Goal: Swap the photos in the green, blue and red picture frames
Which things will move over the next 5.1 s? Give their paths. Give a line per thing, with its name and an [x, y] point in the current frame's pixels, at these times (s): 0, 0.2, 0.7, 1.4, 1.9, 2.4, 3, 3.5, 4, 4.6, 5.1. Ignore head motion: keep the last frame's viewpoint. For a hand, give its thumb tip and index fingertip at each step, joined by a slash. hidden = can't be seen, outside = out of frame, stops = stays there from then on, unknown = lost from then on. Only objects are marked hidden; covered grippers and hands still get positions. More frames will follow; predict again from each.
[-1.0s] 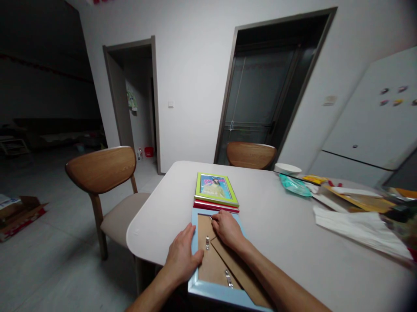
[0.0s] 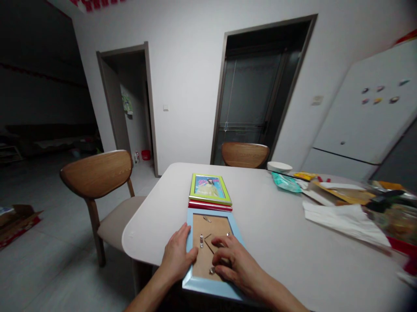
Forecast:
light blue picture frame: [216, 250] [216, 251] [220, 269] [225, 255] [229, 249] [226, 247] [233, 252] stops
brown backing board with stand: [215, 246] [216, 247] [210, 239] [161, 237] stops
pink portrait photo with beige back: hidden hidden hidden [223, 252] [227, 243] [224, 240] [195, 240] [198, 243] [190, 215] [242, 249] [234, 249]
left hand: [194, 248]/[190, 227] [194, 249]/[191, 227] [192, 229]/[191, 231] [151, 226]/[149, 218] [247, 276]/[243, 243] [239, 282]/[244, 248] [180, 261]/[176, 242] [188, 280]/[196, 249] [180, 232]/[187, 220] [210, 263]/[206, 240] outside/[225, 270]
right hand: [217, 268]/[215, 266] [220, 262]/[213, 249] [217, 248]/[209, 235] [244, 240]/[241, 224] [249, 231]/[250, 214] [244, 230]/[245, 214] [253, 239]/[251, 228] [240, 239]/[235, 230] [215, 226]/[212, 214] [251, 232]/[240, 222] [239, 230]/[241, 230]

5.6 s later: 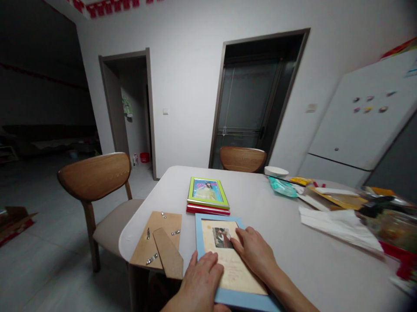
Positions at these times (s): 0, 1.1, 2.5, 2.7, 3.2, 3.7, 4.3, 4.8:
light blue picture frame: [230, 257] [229, 256] [230, 258] [231, 259] [218, 248] stops
brown backing board with stand: [158, 240] [158, 240] [229, 251] [231, 255] [217, 246] stops
left hand: outside/[226, 270] outside/[223, 282] [228, 310]/[222, 253] outside/[227, 263] [210, 297]/[210, 276] [211, 298]/[210, 276] [216, 298]/[209, 275] [216, 300]/[210, 272]
right hand: [234, 236]/[237, 237] [224, 247]/[221, 237] [252, 268]/[238, 254] [257, 273]/[241, 261] [230, 266]/[223, 256] [229, 299]/[216, 275] [230, 242]/[230, 245] [215, 246]/[209, 242]

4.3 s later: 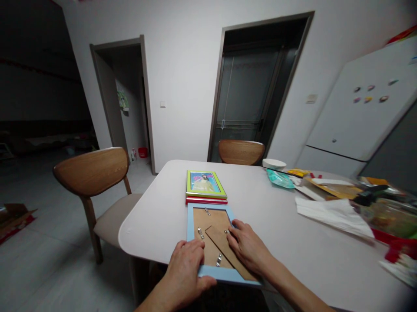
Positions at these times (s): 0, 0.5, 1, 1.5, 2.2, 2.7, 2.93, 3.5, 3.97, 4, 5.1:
light blue picture frame: [216, 239] [216, 239] [214, 240] [214, 241] [214, 241] [216, 241] [216, 236] [248, 217] [275, 222] [275, 222] [270, 224]
pink portrait photo with beige back: hidden hidden hidden hidden hidden hidden hidden [249, 217] [275, 221] [274, 221] [270, 223]
lime green picture frame: [205, 183] [205, 183] [205, 183] [205, 183] [205, 183] [205, 183] [205, 183] [205, 183] [205, 183] [205, 183] [206, 192]
blue photo of woman in yellow dress with beige back: [205, 182] [205, 182] [205, 182] [205, 182] [205, 182] [205, 182] [205, 182] [205, 182] [205, 182] [205, 182] [206, 191]
left hand: [213, 285]/[207, 264] [213, 287]/[208, 261] [211, 290]/[204, 266] [209, 291]/[203, 264] [208, 288]/[207, 255] [216, 294]/[214, 267] [212, 283]/[214, 261] [254, 240]/[232, 207] [260, 251]/[255, 230] [259, 251]/[255, 230] [210, 210]/[209, 201]
right hand: [227, 232]/[227, 235] [213, 236]/[207, 233] [201, 242]/[196, 240] [205, 215]/[205, 217] [206, 208]/[208, 208] [215, 205]/[212, 207] [237, 207]/[231, 208] [262, 218]/[262, 209] [292, 214]/[289, 207] [291, 214]/[287, 208] [224, 191]/[218, 191]

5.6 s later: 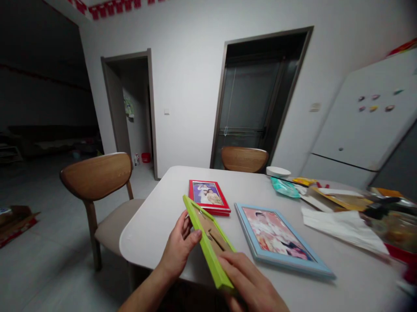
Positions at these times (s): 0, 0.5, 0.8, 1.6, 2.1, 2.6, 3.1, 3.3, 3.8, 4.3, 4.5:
lime green picture frame: [212, 240] [216, 250] [216, 250] [216, 250] [215, 250] [216, 251] [215, 251] [216, 251] [216, 251] [219, 253] [219, 253]
brown backing board with stand: [214, 237] [216, 247] [216, 248] [216, 248] [216, 248] [216, 248] [216, 248] [216, 248] [216, 248] [176, 234] [165, 237]
left hand: [200, 229]/[193, 208] [192, 257]/[188, 229] [191, 259]/[188, 232] [190, 258]/[188, 232] [190, 259]/[189, 232] [190, 259]/[190, 232] [190, 259]/[189, 233] [190, 260]/[189, 234] [194, 257]/[190, 234] [163, 226]/[165, 229] [154, 229]/[156, 231]
right hand: [231, 287]/[213, 261] [201, 291]/[189, 271] [229, 245]/[223, 239] [195, 243]/[195, 247] [199, 230]/[199, 235] [206, 222]/[203, 222] [218, 274]/[211, 269] [212, 266]/[210, 264] [219, 252]/[211, 242] [226, 237]/[224, 226] [235, 245]/[232, 230]

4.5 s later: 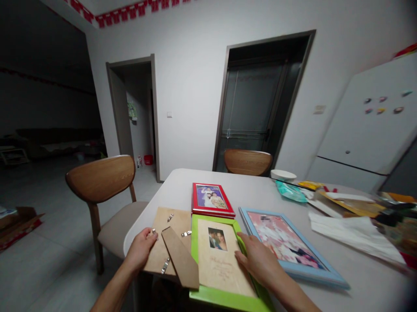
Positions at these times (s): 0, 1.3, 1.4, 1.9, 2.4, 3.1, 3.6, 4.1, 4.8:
blue photo of woman in yellow dress with beige back: [223, 257] [190, 242] [190, 245] [191, 248] [195, 251] [185, 221] [216, 235] [237, 255] [226, 257]
left hand: [159, 233]/[160, 235] [176, 252]/[175, 231] [178, 256]/[174, 235] [179, 269]/[170, 240] [182, 283]/[182, 249] [176, 234]/[183, 223] [204, 242]/[201, 230] [219, 298]/[219, 262] outside/[224, 292]
right hand: [241, 251]/[237, 235] [248, 244]/[240, 227] [247, 246]/[238, 230] [245, 252]/[240, 247] [235, 249]/[232, 237] [228, 249]/[223, 239] [232, 233]/[227, 227] [246, 238]/[231, 228] [238, 234]/[233, 228]

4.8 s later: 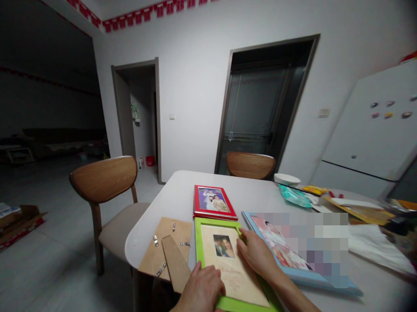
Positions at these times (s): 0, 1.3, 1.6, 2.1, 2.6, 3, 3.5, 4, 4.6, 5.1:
lime green picture frame: [229, 263] [226, 260] [226, 260] [226, 260] [222, 259] stops
brown backing board with stand: [166, 248] [168, 246] [167, 245] [227, 262] [221, 255] stops
left hand: outside/[226, 296] [158, 280]/[167, 252] [161, 271]/[167, 248] [228, 303]/[226, 268] [218, 289]/[215, 273] outside/[212, 274] outside/[212, 274] outside/[212, 280] outside/[210, 270] outside/[210, 273]
right hand: [241, 237]/[235, 232] [167, 286]/[173, 258] [182, 273]/[174, 250] [253, 286]/[237, 267] [237, 268]/[231, 259] [239, 253]/[234, 251] [238, 251]/[231, 244] [212, 231]/[211, 235] [211, 220]/[211, 222] [202, 248]/[198, 250]

